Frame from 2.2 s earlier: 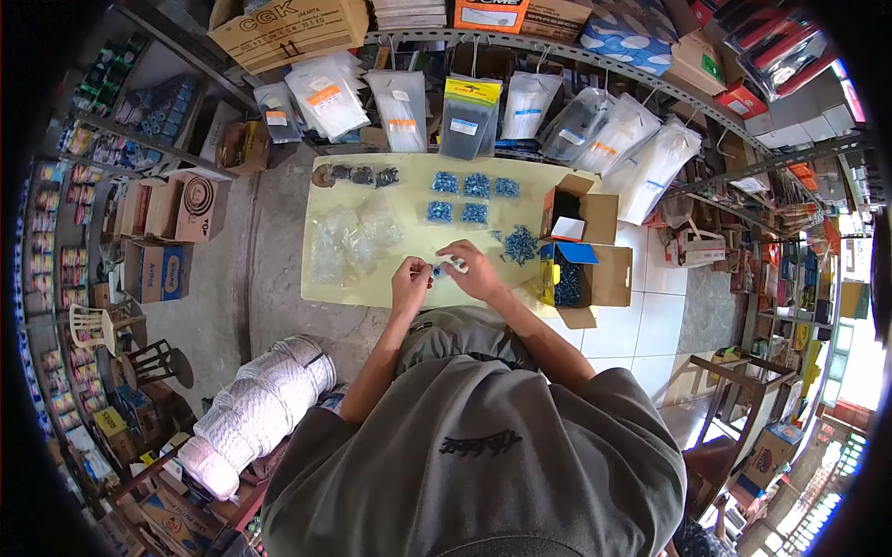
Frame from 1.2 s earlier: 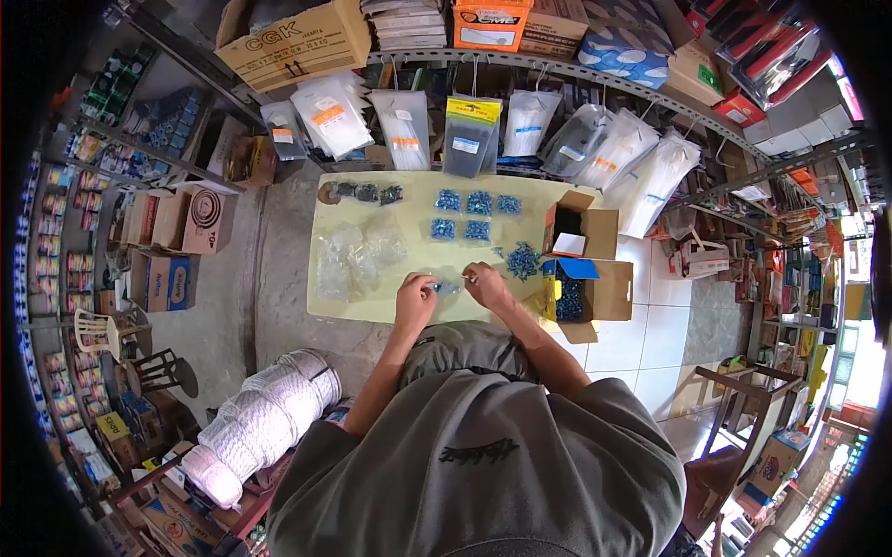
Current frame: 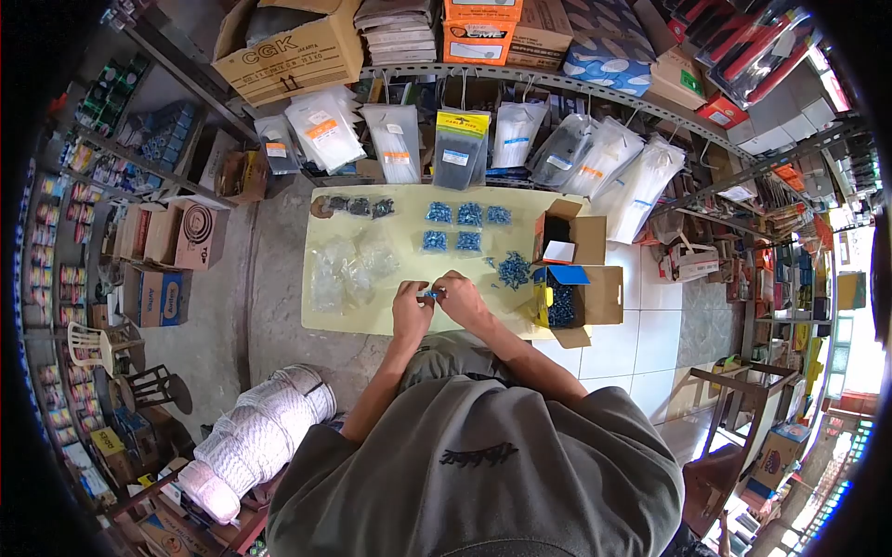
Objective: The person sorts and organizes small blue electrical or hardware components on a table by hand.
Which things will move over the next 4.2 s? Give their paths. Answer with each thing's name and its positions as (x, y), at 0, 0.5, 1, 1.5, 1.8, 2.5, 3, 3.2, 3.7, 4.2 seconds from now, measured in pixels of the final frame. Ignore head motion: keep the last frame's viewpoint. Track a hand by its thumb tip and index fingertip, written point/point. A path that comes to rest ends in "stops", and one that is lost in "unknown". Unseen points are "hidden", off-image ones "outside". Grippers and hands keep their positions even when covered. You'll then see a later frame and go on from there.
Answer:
small clear bag of blue screws: (431, 295) (443, 290) (442, 291) (447, 291) (454, 291) (451, 297) (451, 296) (451, 297) (459, 296) hidden
left hand: (426, 297)/(426, 283) (435, 294)/(436, 283) (434, 298)/(435, 287) (444, 296)/(444, 285) (453, 297)/(454, 285) stops
right hand: (440, 291)/(436, 287) (477, 276)/(477, 265) (490, 260)/(489, 256) (472, 270)/(472, 262) (463, 291)/(462, 281) (463, 295)/(461, 288) (460, 291)/(460, 281) (460, 291)/(460, 281) (486, 302)/(478, 290) (490, 299)/(482, 282)

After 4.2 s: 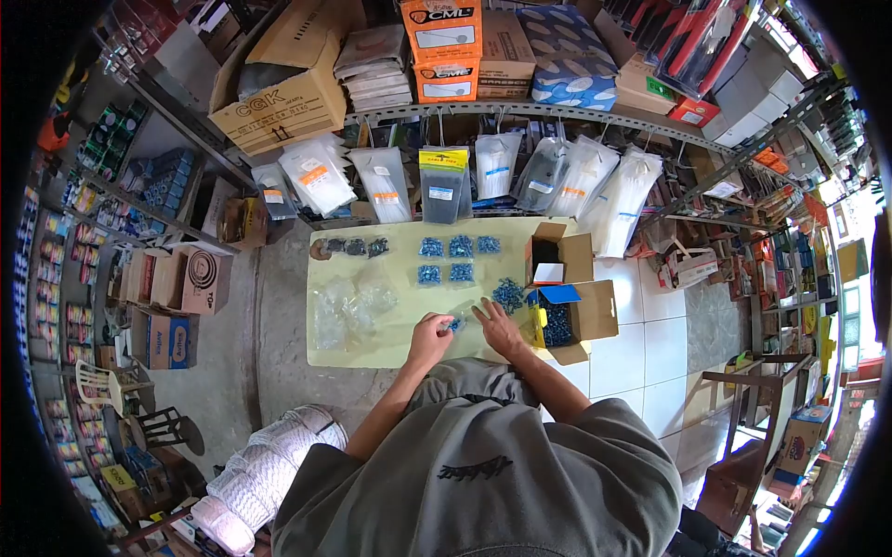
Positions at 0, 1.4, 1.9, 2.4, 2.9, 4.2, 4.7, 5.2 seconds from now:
right hand: (486, 325)/(477, 309) (451, 318)/(446, 306) (507, 300)/(504, 284) (506, 307)/(499, 292) (511, 304)/(507, 295) (451, 324)/(453, 317) stops

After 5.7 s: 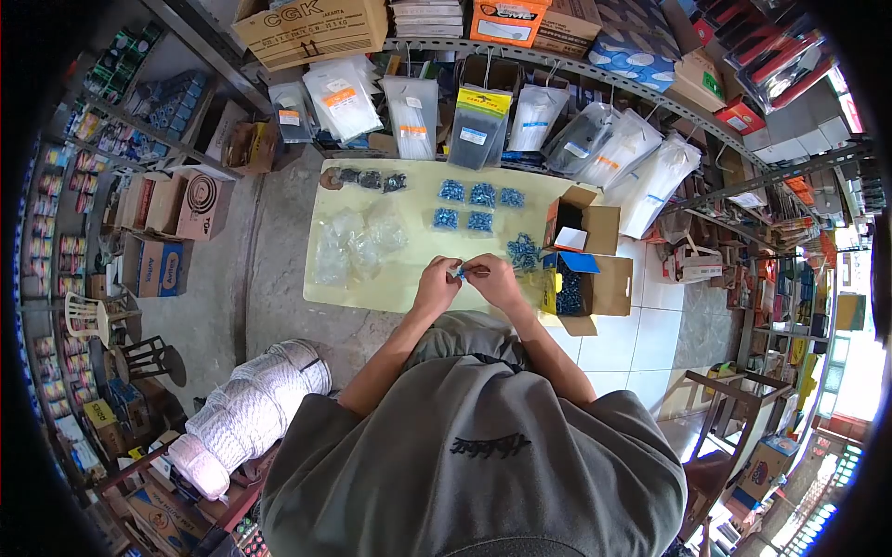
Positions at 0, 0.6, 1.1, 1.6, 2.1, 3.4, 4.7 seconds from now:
plastic packet with yellow header: (555, 284) (555, 284) (555, 284) (555, 284) (555, 284) (554, 277) (573, 290)
right hand: (468, 272)/(469, 264) (468, 271)/(468, 262) (467, 273)/(465, 261) (474, 262)/(470, 254) (519, 286)/(519, 268) (537, 284)/(545, 291) (540, 276)/(543, 265)

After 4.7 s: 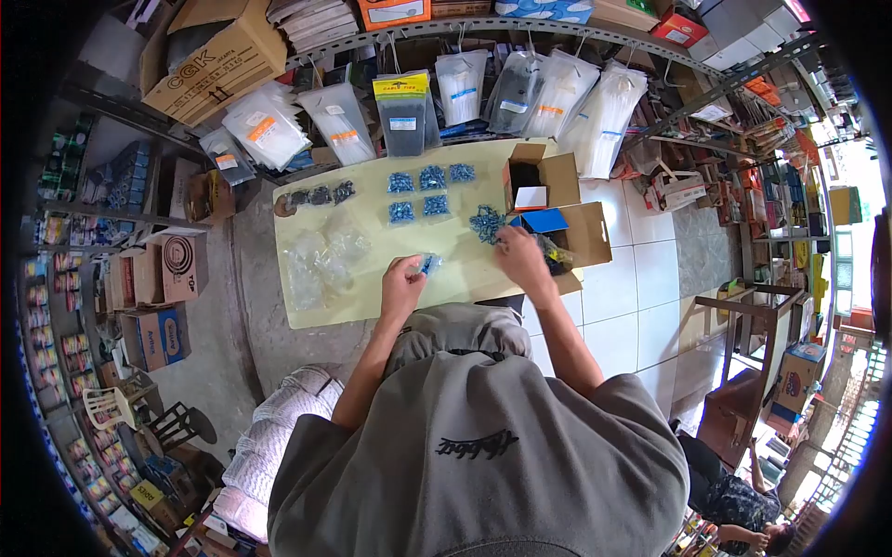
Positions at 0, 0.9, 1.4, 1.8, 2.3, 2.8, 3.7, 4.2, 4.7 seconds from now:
right hand: (503, 245)/(504, 233) (489, 229)/(486, 222) (496, 231)/(491, 225) (451, 238)/(451, 232) (426, 256)/(426, 253) (433, 260)/(430, 255) (435, 261)/(431, 253) (456, 226)/(457, 215) (428, 262)/(428, 254)

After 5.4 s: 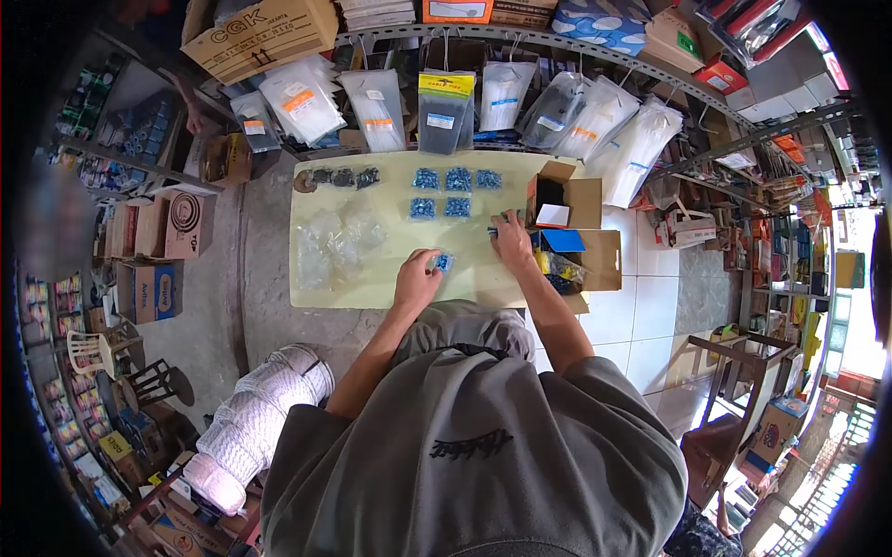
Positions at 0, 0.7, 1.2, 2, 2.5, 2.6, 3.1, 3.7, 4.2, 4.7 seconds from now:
handful of blue screws: hidden hidden (509, 227) (463, 251) (478, 239) (465, 243) (447, 258) (445, 256) hidden hidden
right hand: (497, 235)/(495, 220) (499, 232)/(496, 227) (503, 227)/(502, 221) (467, 241)/(463, 242) (483, 228)/(477, 230) (472, 233)/(466, 233) (447, 254)/(446, 254) (447, 254)/(446, 252) (446, 255)/(444, 251) (479, 256)/(471, 236)

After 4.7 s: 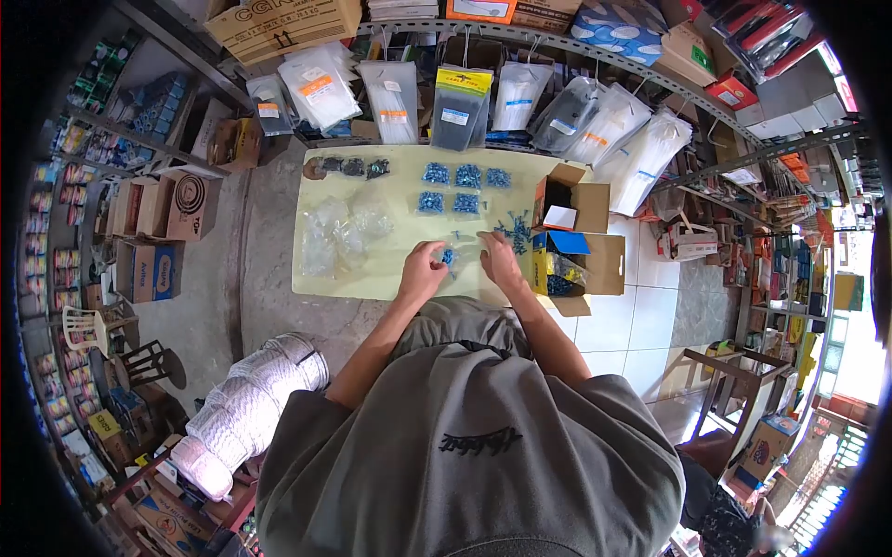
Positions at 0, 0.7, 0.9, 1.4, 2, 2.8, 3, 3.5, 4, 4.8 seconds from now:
right hand: (485, 253)/(479, 233) (492, 260)/(480, 248) (495, 262)/(485, 252) (459, 250)/(460, 243) (450, 255)/(451, 245) (458, 274)/(463, 269) (465, 273)/(470, 267) (447, 258)/(452, 250) (480, 220)/(480, 213) (463, 235)/(467, 227)

